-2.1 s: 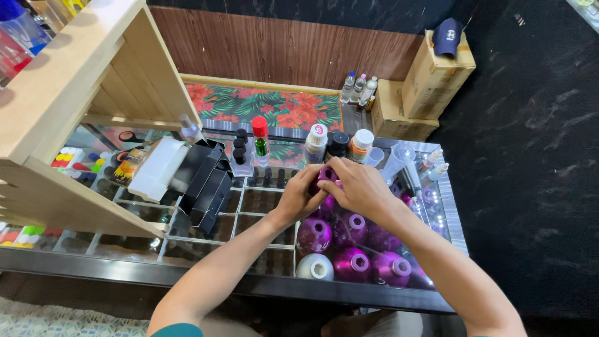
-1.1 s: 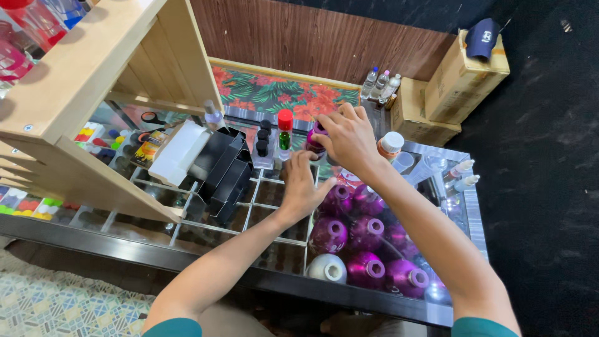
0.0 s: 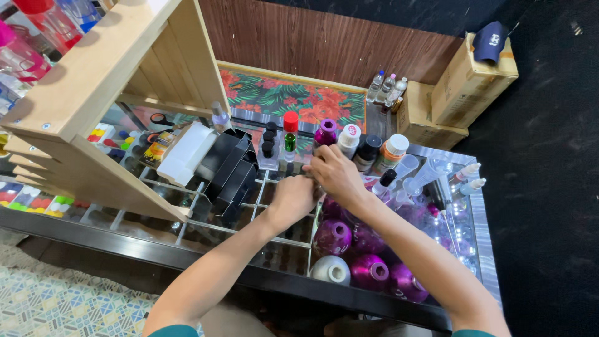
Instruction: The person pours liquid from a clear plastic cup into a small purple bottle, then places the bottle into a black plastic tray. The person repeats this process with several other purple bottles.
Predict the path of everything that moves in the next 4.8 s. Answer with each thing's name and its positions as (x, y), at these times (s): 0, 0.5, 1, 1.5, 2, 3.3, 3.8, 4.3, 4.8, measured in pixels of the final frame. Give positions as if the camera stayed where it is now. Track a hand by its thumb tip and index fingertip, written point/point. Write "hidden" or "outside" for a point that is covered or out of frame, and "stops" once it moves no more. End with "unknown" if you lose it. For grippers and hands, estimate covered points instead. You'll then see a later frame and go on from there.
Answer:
small black carton: (240, 192) (235, 175) (272, 190) (355, 201) (344, 207) (343, 211) (336, 206) (348, 186) (344, 191)
left hand: (317, 192)/(310, 195) (248, 193)/(247, 188) (277, 202)/(266, 181) (351, 192)/(348, 160) (345, 183)/(350, 180) (346, 177)/(350, 172) (335, 169)/(326, 176) (347, 192)/(339, 173) (352, 208)/(339, 181)
right hand: (303, 166)/(317, 167) (253, 185)/(242, 169) (285, 197)/(283, 164) (365, 186)/(376, 172) (363, 188)/(359, 183) (352, 196)/(360, 175) (344, 204)/(343, 188) (347, 199)/(365, 178) (359, 190)/(362, 180)

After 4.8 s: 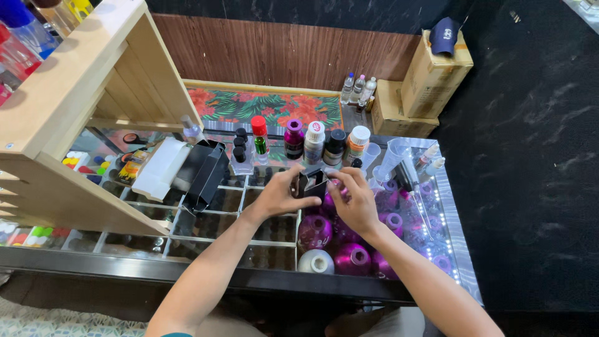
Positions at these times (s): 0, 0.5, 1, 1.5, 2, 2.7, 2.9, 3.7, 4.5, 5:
small black carton: (312, 185) (313, 187) (315, 185) (315, 186) (312, 193) (247, 188) (248, 190) (299, 184) (312, 194) (315, 191)
clear perfume bottle with black cap: (241, 163) (241, 163) (241, 163) (241, 163) (241, 163) (241, 163) (241, 159) (319, 168) (317, 182) (316, 187)
left hand: (323, 202)/(308, 178) (325, 211)/(316, 169) (327, 213)/(315, 173) (318, 213)/(317, 173) (319, 214)/(312, 153) (262, 198)/(253, 172) (259, 200)/(249, 178) (311, 203)/(305, 159) (318, 204)/(311, 199) (311, 202)/(318, 175)
right hand: (328, 185)/(329, 175) (324, 188)/(321, 176) (326, 193)/(327, 193) (316, 200)/(329, 168) (321, 208)/(311, 190) (264, 167)/(255, 148) (246, 166)/(235, 149) (324, 173)/(330, 150) (323, 190)/(319, 171) (347, 184)/(331, 172)

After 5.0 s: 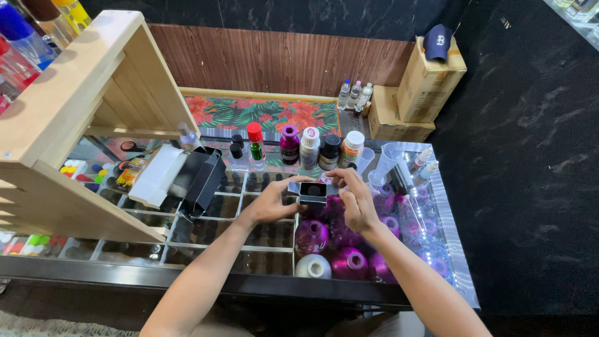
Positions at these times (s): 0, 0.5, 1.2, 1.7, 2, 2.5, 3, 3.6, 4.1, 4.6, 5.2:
small black carton: (313, 195) (314, 196) (314, 195) (316, 196) (314, 196) (315, 196) (314, 196) (308, 193) (296, 177) (291, 164) (290, 158)
left hand: (309, 206)/(315, 179) (303, 183)/(295, 180) (309, 196)/(310, 190) (314, 199)/(307, 177) (316, 198)/(309, 181) (315, 200)/(308, 186) (314, 200)/(313, 185) (305, 199)/(307, 178) (289, 182)/(291, 164) (287, 169)/(286, 148) (251, 173)/(247, 172)
right hand: (344, 187)/(327, 176) (336, 190)/(334, 183) (318, 195)/(317, 179) (322, 187)/(319, 178) (322, 183)/(319, 182) (319, 181)/(320, 179) (317, 207)/(317, 184) (317, 210)/(313, 180) (311, 187)/(299, 161) (298, 174)/(296, 148) (256, 197)/(255, 170)

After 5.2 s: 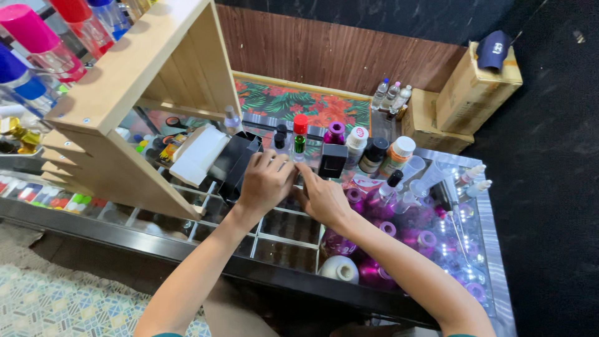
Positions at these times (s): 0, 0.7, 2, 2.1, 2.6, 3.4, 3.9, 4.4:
small black carton: (240, 176) (275, 173) (343, 195) (342, 196) (342, 197) (339, 207) (343, 203) (345, 192)
left hand: (294, 166)/(291, 165) (265, 175)/(263, 167) (343, 178)/(348, 167) (344, 177)/(350, 168) (341, 178)/(337, 171) (343, 180)/(347, 177) (348, 180)/(350, 178) (335, 168)/(323, 185)
right hand: (294, 190)/(296, 163) (273, 177)/(277, 165) (365, 178)/(361, 176) (366, 179)/(370, 177) (362, 182)/(361, 175) (355, 187)/(356, 181) (357, 185)/(356, 182) (337, 208)/(343, 180)

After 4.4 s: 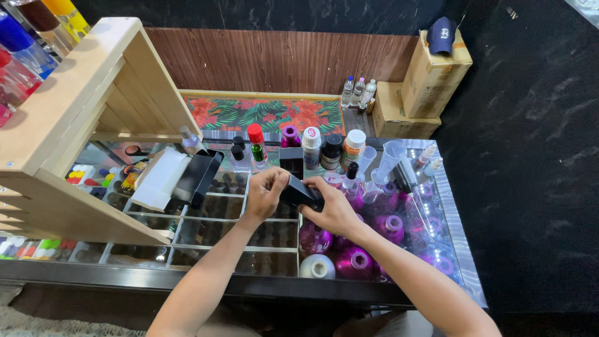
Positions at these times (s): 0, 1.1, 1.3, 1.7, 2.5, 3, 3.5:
small black carton: (300, 192) (295, 183) (295, 186) (285, 195) (231, 188) (265, 193) (300, 190)
clear perfume bottle with black cap: (240, 160) (240, 160) (240, 160) (240, 160) (235, 166) (275, 172) (326, 166)
left hand: (289, 170)/(281, 189) (295, 200)/(297, 163) (291, 206)/(294, 159) (286, 219)/(286, 181) (241, 200)/(232, 172) (282, 214)/(264, 178) (322, 195)/(312, 175)
right hand: (299, 208)/(301, 181) (307, 195)/(305, 170) (309, 201)/(307, 163) (289, 214)/(292, 177) (239, 172)/(236, 154) (279, 173)/(278, 155) (336, 170)/(343, 152)

